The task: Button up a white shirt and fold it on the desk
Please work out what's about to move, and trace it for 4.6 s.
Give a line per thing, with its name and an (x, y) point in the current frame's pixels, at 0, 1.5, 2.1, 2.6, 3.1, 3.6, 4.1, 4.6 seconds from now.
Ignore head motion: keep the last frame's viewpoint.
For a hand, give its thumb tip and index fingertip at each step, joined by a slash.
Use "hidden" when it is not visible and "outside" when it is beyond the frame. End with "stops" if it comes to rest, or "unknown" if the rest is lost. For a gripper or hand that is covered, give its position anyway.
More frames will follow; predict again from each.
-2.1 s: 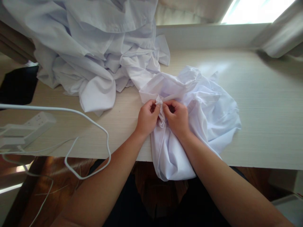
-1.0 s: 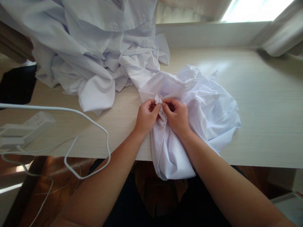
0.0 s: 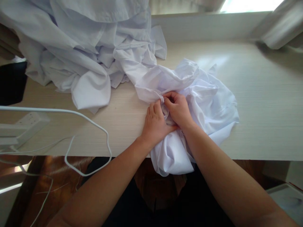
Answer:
left hand: (177, 126)/(165, 100) (157, 98)/(159, 104) stops

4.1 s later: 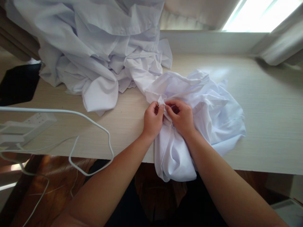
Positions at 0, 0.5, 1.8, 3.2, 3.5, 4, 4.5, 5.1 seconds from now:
left hand: (165, 105)/(163, 111) (164, 105)/(163, 109) (165, 106)/(160, 102) (162, 105)/(156, 103) (162, 104)/(156, 102) (162, 105)/(157, 102) stops
right hand: (167, 107)/(165, 104) (167, 108)/(164, 105) (166, 106)/(168, 110) (165, 108)/(165, 107) stops

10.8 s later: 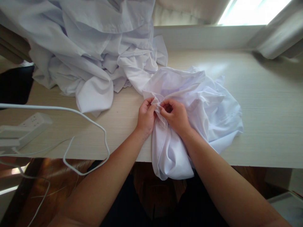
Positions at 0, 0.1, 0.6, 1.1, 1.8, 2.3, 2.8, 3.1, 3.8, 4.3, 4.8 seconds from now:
left hand: (158, 105)/(155, 100) (158, 105)/(155, 100) (158, 105)/(156, 100) (160, 106)/(157, 100) (163, 105)/(157, 99) (163, 104)/(157, 98) (163, 105)/(158, 99) (163, 105)/(158, 98) (158, 98)/(157, 101) (151, 96)/(149, 102) (135, 90)/(134, 92)
right hand: (160, 108)/(160, 108) (160, 108)/(160, 108) (159, 108)/(160, 109) (161, 107)/(161, 107) (162, 105)/(164, 107) (164, 104)/(165, 106) (164, 103)/(166, 107) (164, 102)/(166, 106) (162, 104)/(162, 100) (160, 107)/(162, 112) (199, 88)/(194, 86)

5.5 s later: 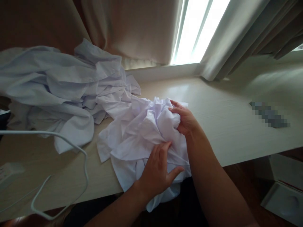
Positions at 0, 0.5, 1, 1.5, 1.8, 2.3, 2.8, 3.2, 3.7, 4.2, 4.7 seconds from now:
white button-up shirt: (148, 137) (147, 136) (144, 146) (139, 141) (140, 138) (134, 128) (132, 127) stops
left hand: (179, 168)/(174, 143) (163, 151)/(162, 152) (137, 130)/(137, 132) (127, 141)/(132, 137) (164, 154)/(162, 148) (136, 133)/(135, 133) (141, 138)/(139, 138) (139, 135)/(141, 134) (142, 134)/(140, 131) (135, 131)/(135, 133) (133, 130)/(135, 132)
right hand: (170, 109)/(169, 102) (173, 106)/(178, 102) (164, 134)/(164, 133) (178, 101)/(173, 101) (166, 106)/(165, 106) (153, 142)/(160, 143) (162, 110)/(155, 111) (159, 110)/(156, 111) (141, 132)/(134, 128) (141, 128)/(141, 127) (140, 134)/(145, 136)

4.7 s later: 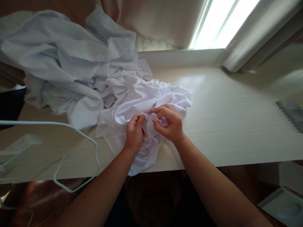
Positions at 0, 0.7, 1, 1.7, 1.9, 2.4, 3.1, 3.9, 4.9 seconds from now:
left hand: (145, 116)/(147, 118) (142, 116)/(143, 118) (146, 118)/(146, 121) (147, 118)/(147, 119) (146, 118)/(145, 118) (143, 116)/(144, 118) (146, 118)/(147, 118) (147, 119)/(147, 118) (151, 120)/(148, 119)
right hand: (154, 121)/(159, 123) (150, 119)/(149, 117) (150, 117)/(153, 116) (150, 119)/(146, 114) (150, 118)/(148, 116) (150, 119)/(150, 118) (150, 120)/(151, 119) (152, 120)/(152, 118) (151, 119)/(154, 118)

